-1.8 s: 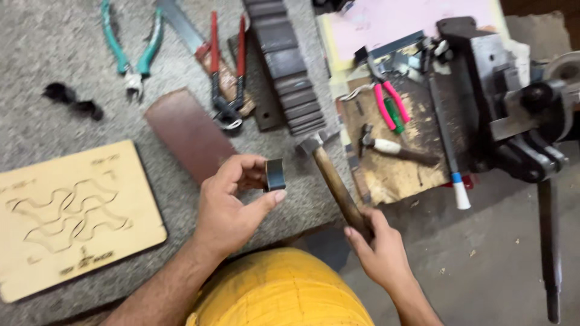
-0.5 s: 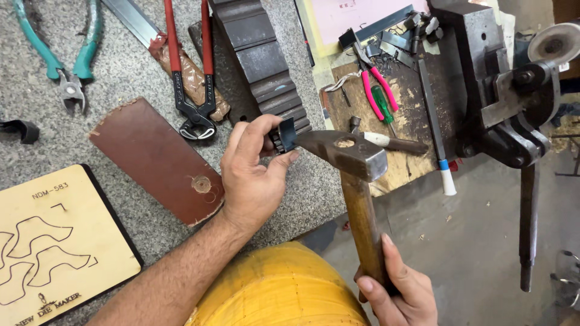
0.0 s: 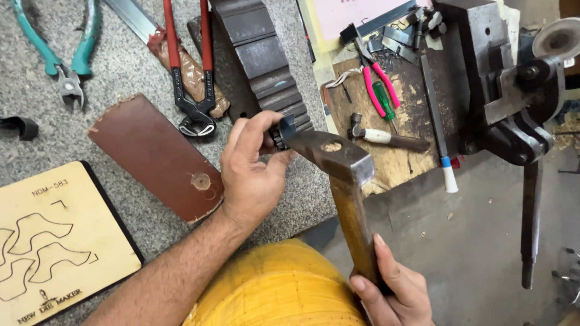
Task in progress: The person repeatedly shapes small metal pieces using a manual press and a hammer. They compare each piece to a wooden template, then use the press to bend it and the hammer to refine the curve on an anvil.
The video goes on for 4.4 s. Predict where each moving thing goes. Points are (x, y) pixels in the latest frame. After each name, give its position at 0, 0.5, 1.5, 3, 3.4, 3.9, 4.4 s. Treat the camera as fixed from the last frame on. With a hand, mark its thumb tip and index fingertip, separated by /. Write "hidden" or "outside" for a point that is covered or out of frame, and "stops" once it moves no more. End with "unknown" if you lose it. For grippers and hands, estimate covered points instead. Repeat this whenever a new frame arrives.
curved steel strip: (284, 132) (285, 133) (72, 270) outside outside outside outside
large wooden-handled cross-peen hammer: (350, 206) (356, 202) (317, 187) (303, 192) stops
left hand: (293, 153)/(280, 120) (295, 153)/(280, 121) (84, 284)/(48, 243) outside outside outside outside
right hand: (356, 283)/(383, 243) (361, 283)/(383, 238) (338, 231)/(348, 204) (190, 252)/(192, 248) (192, 252)/(194, 247) (191, 253)/(192, 249) (189, 258)/(191, 251)

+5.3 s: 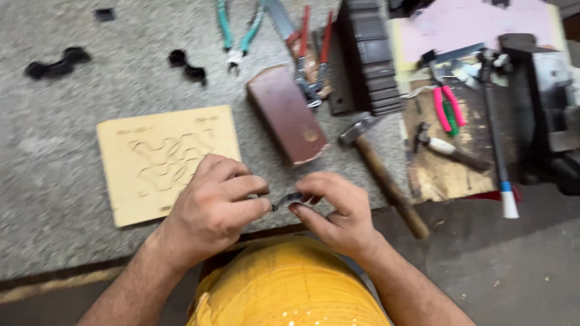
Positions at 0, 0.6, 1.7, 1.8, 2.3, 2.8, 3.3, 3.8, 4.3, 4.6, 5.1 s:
curved steel strip: (285, 201) (360, 168) (381, 80) (380, 82) (382, 80) (380, 81) (280, 124) (179, 184) (171, 193) (170, 187) (174, 185)
large wooden-handled cross-peen hammer: (379, 172) (379, 172) (446, 174) (440, 172) (447, 176) (439, 171) (407, 191) (386, 168) (391, 171) stops
left hand: (247, 205)/(264, 200) (358, 163)/(350, 161) (376, 77)/(368, 78) (375, 76)/(366, 79) (375, 73)/(369, 77) (374, 73)/(368, 75) (275, 122)/(266, 123) (163, 199)/(145, 184) (166, 200)/(168, 194) (167, 200)/(166, 193) (166, 195)/(169, 193)
right hand: (295, 207)/(303, 189) (383, 195)/(398, 187) (435, 227)/(464, 191) (431, 221)/(458, 183) (433, 215)/(466, 180) (432, 221)/(457, 184) (414, 227)/(431, 205) (386, 202)/(393, 185) (314, 199)/(317, 196) (310, 193)/(312, 192) (309, 189)/(313, 190)

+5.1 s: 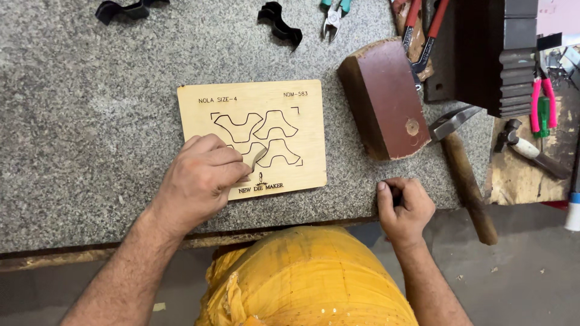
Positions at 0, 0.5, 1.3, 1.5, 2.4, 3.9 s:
curved steel strip: (251, 164) (252, 165) (252, 163) (251, 163) (238, 169) (242, 165)
left hand: (241, 175)/(247, 173) (236, 173)/(246, 174) (239, 175)/(247, 174) (243, 176)/(248, 173) (222, 187)/(222, 163) (220, 167)/(217, 166)
right hand: (383, 183)/(388, 185) (383, 182)/(388, 185) (383, 184)/(389, 185) (385, 188)/(391, 189) (271, 161)/(252, 160) (274, 154)/(255, 154)

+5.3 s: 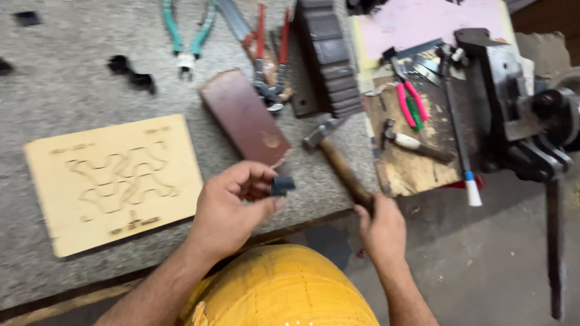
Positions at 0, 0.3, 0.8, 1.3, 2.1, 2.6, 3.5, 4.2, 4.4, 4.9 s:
curved steel strip: (282, 186) (337, 119) (338, 104) (337, 104) (337, 100) (338, 104) (333, 98) (281, 164) (236, 205) (125, 247)
large wooden-handled cross-peen hammer: (343, 170) (361, 192) (402, 181) (413, 183) (382, 170) (404, 178) (378, 169) (358, 176) (346, 170) (349, 175)
left hand: (282, 201)/(278, 181) (339, 133)/(332, 113) (343, 117)/(332, 96) (342, 116)/(332, 95) (343, 115)/(334, 95) (342, 114)/(331, 95) (341, 113)/(330, 96) (278, 179)/(276, 151) (223, 216)/(229, 186) (103, 242)/(103, 232)
right hand: (356, 206)/(371, 195) (374, 237)/(377, 224) (395, 245)/(416, 206) (398, 236)/(435, 202) (380, 229)/(403, 192) (392, 228)/(426, 196) (377, 225)/(397, 190) (373, 216)/(384, 194) (355, 201)/(365, 179) (148, 245)/(122, 244)

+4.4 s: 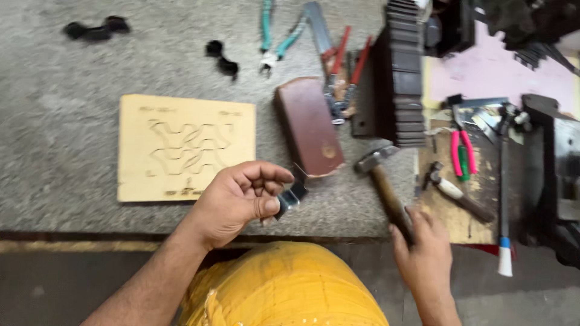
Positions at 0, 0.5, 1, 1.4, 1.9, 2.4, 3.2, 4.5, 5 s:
curved steel strip: (291, 197) (183, 208) (163, 169) (163, 162) (166, 160) (169, 168) (357, 202) (513, 154) (516, 152)
large wooden-handled cross-peen hammer: (388, 195) (395, 204) stops
left hand: (278, 203)/(287, 178) (164, 199)/(163, 191) (144, 162)/(145, 158) (141, 160)/(139, 158) (143, 160)/(144, 155) (146, 163)/(141, 149) (353, 212)/(348, 202) (504, 153)/(510, 150) (507, 148)/(512, 145)
right hand: (394, 226)/(410, 207) (206, 212)/(187, 204) (190, 163)/(174, 158) (191, 157)/(178, 152) (194, 158)/(181, 150) (205, 171)/(194, 162) (349, 218)/(357, 206) outside outside

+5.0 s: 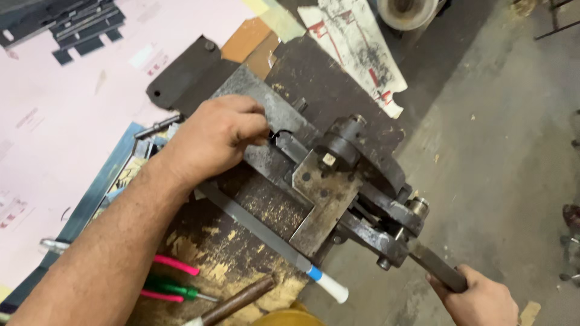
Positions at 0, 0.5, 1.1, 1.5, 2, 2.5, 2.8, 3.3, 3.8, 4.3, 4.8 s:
curved steel strip: (275, 137) (272, 138) (278, 142) (277, 134) (287, 119) (290, 113) (287, 113) (264, 213) outside outside outside
steel lever handle of the manual press: (464, 285) (455, 281) (454, 287) (457, 285) (453, 285) (445, 283) (440, 282) (428, 273) outside hidden hidden
left hand: (260, 138)/(260, 132) (255, 139)/(264, 140) (259, 142)/(259, 138) (261, 137)/(263, 134) (264, 129)/(284, 125) (265, 131)/(280, 125) (267, 131)/(278, 128) (256, 233)/(247, 208) outside outside outside
right hand: (425, 274)/(443, 275) (423, 273)/(436, 274) (424, 275)/(434, 270) (422, 272)/(432, 275) (423, 276)/(435, 275) (412, 274)/(423, 276) (407, 273)/(418, 274) (397, 257)/(409, 254) outside outside outside

